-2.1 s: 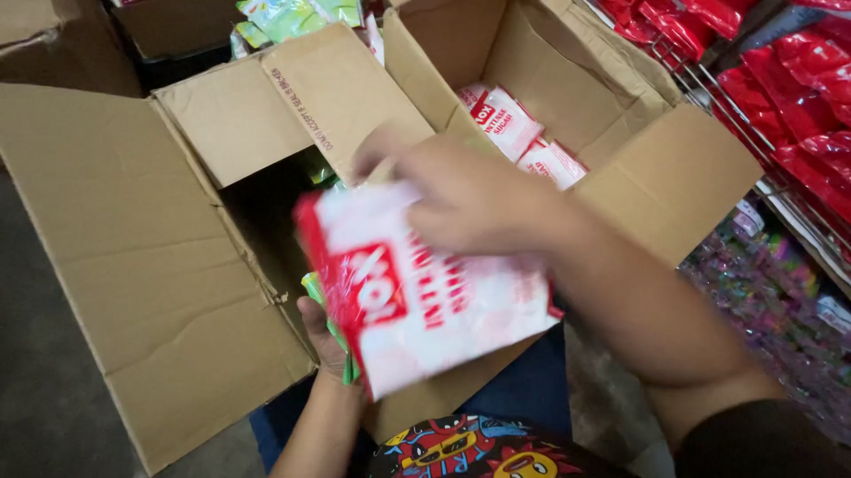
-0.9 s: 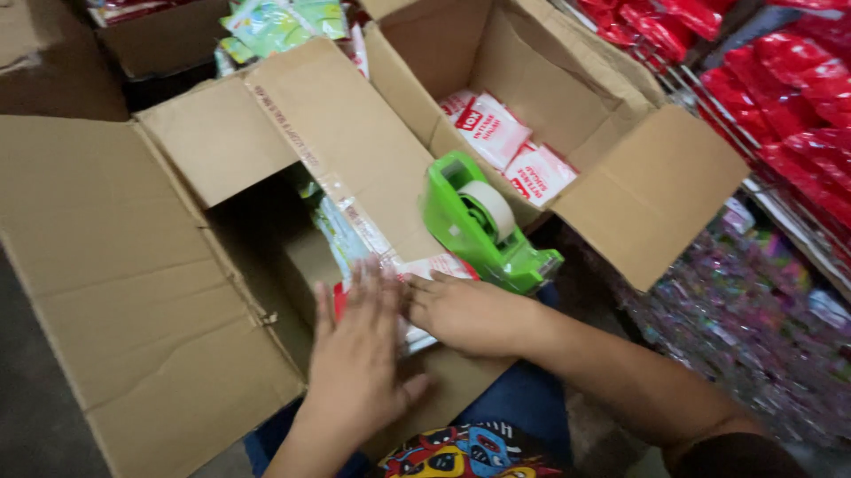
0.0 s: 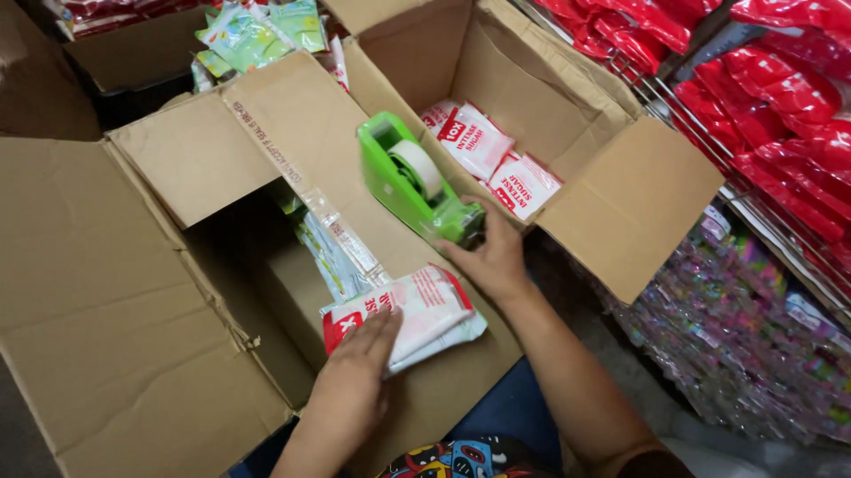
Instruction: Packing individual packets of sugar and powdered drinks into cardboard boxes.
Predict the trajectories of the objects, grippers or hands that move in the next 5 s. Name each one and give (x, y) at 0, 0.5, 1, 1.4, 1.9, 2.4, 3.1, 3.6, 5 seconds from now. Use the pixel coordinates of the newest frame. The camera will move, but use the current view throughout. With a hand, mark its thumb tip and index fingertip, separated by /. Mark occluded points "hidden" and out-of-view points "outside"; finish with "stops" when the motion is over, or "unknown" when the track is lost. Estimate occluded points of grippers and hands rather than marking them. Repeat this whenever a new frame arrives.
green tape dispenser: (415, 182) (449, 208) (432, 211) stops
red and white sugar packet: (399, 312) (397, 309) (396, 308) (397, 309) (397, 303) (393, 296) (384, 298) (388, 345) (421, 331)
green cucumber lemonade packet: (439, 344) (437, 340) (439, 340) (445, 340) (443, 330) (406, 324) (399, 314) (346, 291) (376, 306)
left hand: (373, 386)/(400, 311) (371, 374)/(392, 309) (382, 362)/(399, 308) (386, 362)/(404, 310) (383, 385)/(405, 304) (379, 350)/(364, 265) (344, 350)/(362, 294) (308, 317)/(314, 263) (399, 365)/(376, 316)
right hand: (439, 244)/(467, 197) (481, 261)/(510, 213) (490, 264)/(485, 225) (484, 218)/(483, 221) (527, 252)/(525, 248) (419, 312)/(433, 246) (409, 328)/(435, 242) (391, 267)/(381, 249) (510, 252)/(508, 262)

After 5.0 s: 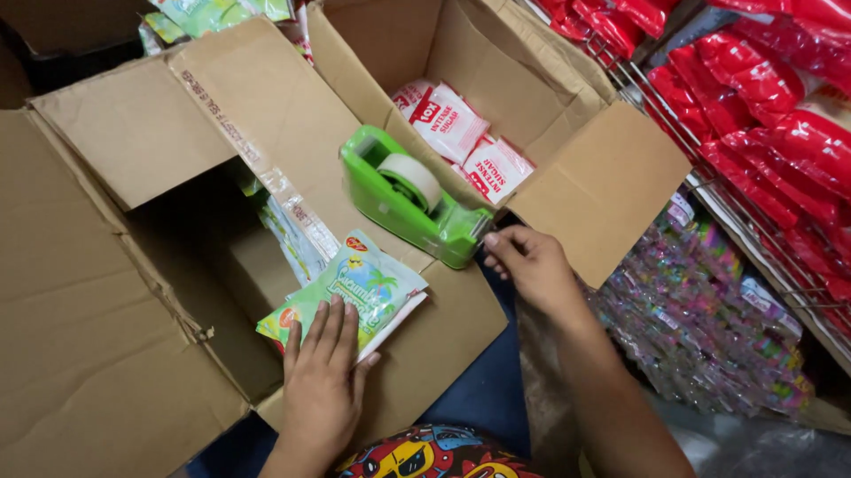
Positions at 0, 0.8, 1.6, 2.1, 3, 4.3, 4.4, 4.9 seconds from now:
green tape dispenser: (410, 197) (410, 197) (391, 193) (408, 203) (375, 173) (500, 96) (530, 71) (450, 95)
red and white sugar packet: (396, 321) (392, 317) (214, 280) outside hidden hidden hidden hidden
green cucumber lemonade packet: (348, 295) (338, 294) (265, 216) outside outside stops
large cardboard box of drink packets: (233, 252) (233, 252) (233, 252) (233, 252) (233, 252) (239, 232) (239, 229) (244, 236)
left hand: (373, 356)/(348, 306) (374, 353)/(368, 301) (173, 278)/(202, 248) outside (307, 258)/(298, 262) (434, 161)/(396, 121) (447, 160)/(401, 115) (242, 200)/(257, 209)
right hand: (488, 239)/(485, 250) (385, 330)/(392, 266) (445, 261)/(513, 226) (432, 264)/(463, 217) (390, 248)/(442, 193) (507, 202)/(574, 165) (530, 190)/(594, 156) (477, 200)/(523, 161)

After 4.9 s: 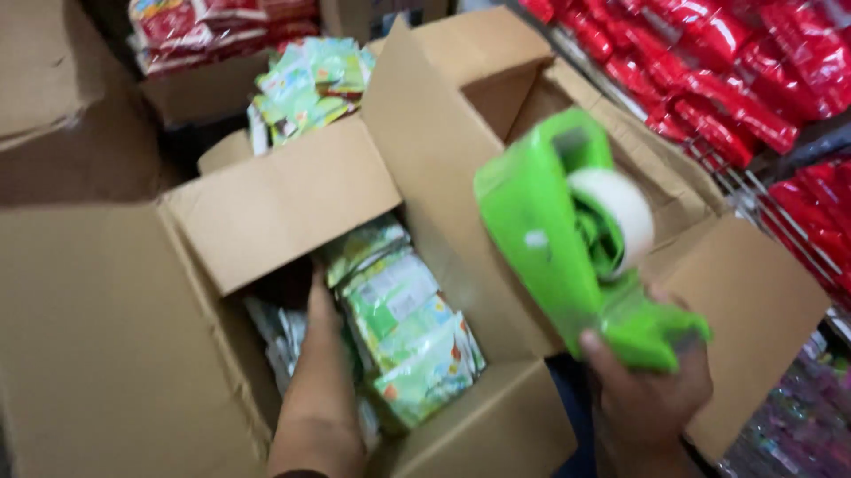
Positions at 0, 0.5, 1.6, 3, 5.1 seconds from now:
green tape dispenser: (582, 239) (568, 246) (676, 234) (397, 168) (397, 168)
bunch of green lemonade packets: (362, 248) (374, 239) (358, 363) (319, 379) (319, 379)
green cucumber lemonade packet: hidden hidden hidden (423, 336) (432, 364)
red and white sugar packet: (525, 205) (525, 205) (525, 205) (525, 205) (551, 154)
left hand: (320, 262)/(330, 268) (358, 256)/(341, 274) (340, 371)/(315, 399) (342, 375)/(348, 356) (392, 371)/(396, 349)
right hand: (589, 335)/(652, 300) (578, 344)/(646, 305) (683, 346)/(718, 327) (491, 337)/(500, 284) (578, 201)/(565, 187)

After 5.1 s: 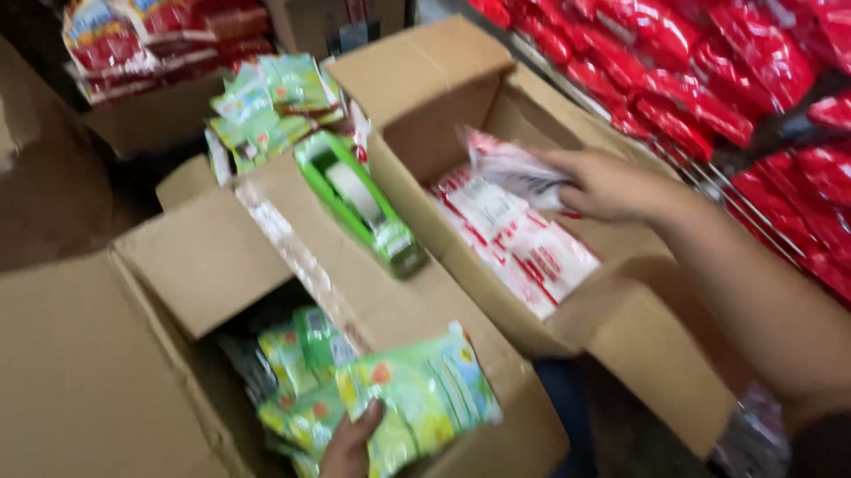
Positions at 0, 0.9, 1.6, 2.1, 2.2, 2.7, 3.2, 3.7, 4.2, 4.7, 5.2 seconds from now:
green cucumber lemonade packet: (419, 396) (421, 476) outside outside outside outside outside outside outside outside outside
red and white sugar packet: (516, 169) (381, 456) outside (363, 446) (350, 468) (398, 442) outside outside outside outside outside
left hand: (377, 410)/(380, 383) outside outside/(385, 409) (410, 470)/(370, 431) outside/(362, 445) outside/(357, 470) outside outside outside/(353, 466) outside/(326, 385) outside/(384, 436)
right hand: (549, 213)/(535, 200) outside/(455, 464) outside/(453, 466) (465, 417)/(464, 379) (459, 415)/(459, 382) (433, 410)/(435, 397) (399, 184)/(404, 200) (388, 196)/(391, 213) (414, 243)/(424, 241) (406, 413)/(398, 344) (409, 444)/(399, 368)

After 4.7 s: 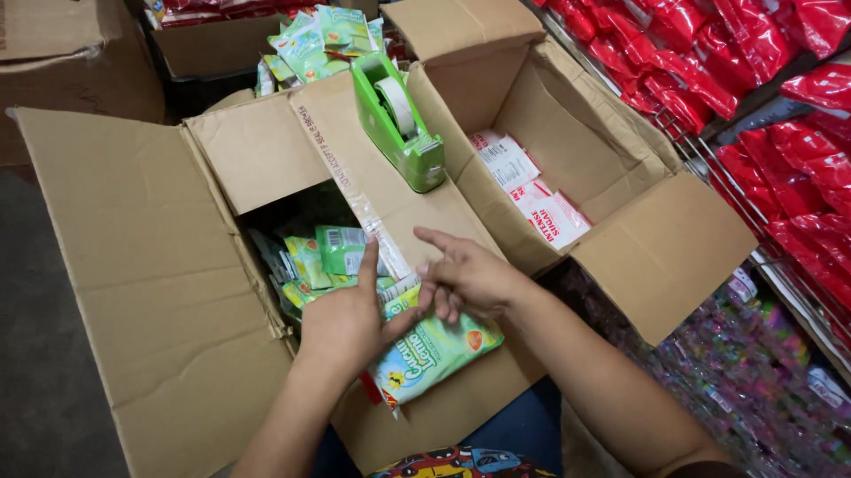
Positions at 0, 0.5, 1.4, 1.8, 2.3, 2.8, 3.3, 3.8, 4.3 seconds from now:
green cucumber lemonade packet: (428, 345) (429, 348) (436, 302) (458, 353) (457, 340) (447, 340) (454, 341) (441, 343) (442, 344)
red and white sugar packet: (371, 388) (371, 385) (434, 269) (454, 331) (466, 307) (462, 306) (462, 307) (454, 308) (456, 303)
left hand: (418, 317)/(364, 239) (417, 321)/(403, 284) (412, 329)/(330, 265) (448, 380)/(421, 292) (445, 348)/(406, 327) (445, 346)/(409, 319) (445, 347)/(408, 323) (441, 343)/(408, 315) (424, 331)/(423, 269)
right hand: (422, 267)/(418, 230) (422, 288)/(418, 245) (466, 323)/(470, 245) (468, 379)/(458, 309) (468, 193)/(463, 190) (407, 123)/(412, 134) (431, 167)/(438, 177) (475, 334)/(468, 287) (462, 321)/(479, 262)

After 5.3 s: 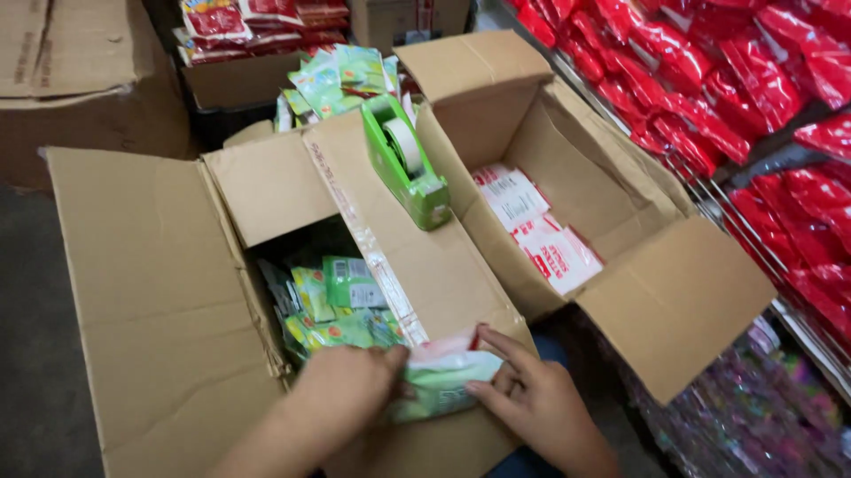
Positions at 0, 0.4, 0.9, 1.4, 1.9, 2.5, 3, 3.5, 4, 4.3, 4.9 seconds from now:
green cucumber lemonade packet: (439, 382) (299, 65) (329, 83) (329, 83) hidden hidden hidden hidden hidden hidden hidden
green cucumber lemonade packet: hidden (349, 342) (349, 342) (339, 346) (378, 339) (379, 281) (396, 308) (408, 327) (451, 379) (422, 375) (431, 378)
red and white sugar packet: hidden hidden hidden hidden hidden hidden hidden (537, 178) (438, 300) (413, 286) (447, 286)
left hand: (397, 379)/(389, 353) (260, 60)/(248, 83) (333, 242)/(317, 246) (318, 335)/(308, 316) (327, 337)/(323, 331) (394, 326)/(342, 286) unknown
right hand: (475, 389)/(483, 326) (472, 391)/(473, 352) (464, 381)/(464, 352) (459, 382)/(460, 352) (440, 320)/(437, 280) (498, 159)/(499, 152) (526, 261)/(514, 251) (553, 202)/(560, 194) (486, 298)/(492, 264) (428, 318)/(456, 241) (479, 279)/(464, 252)

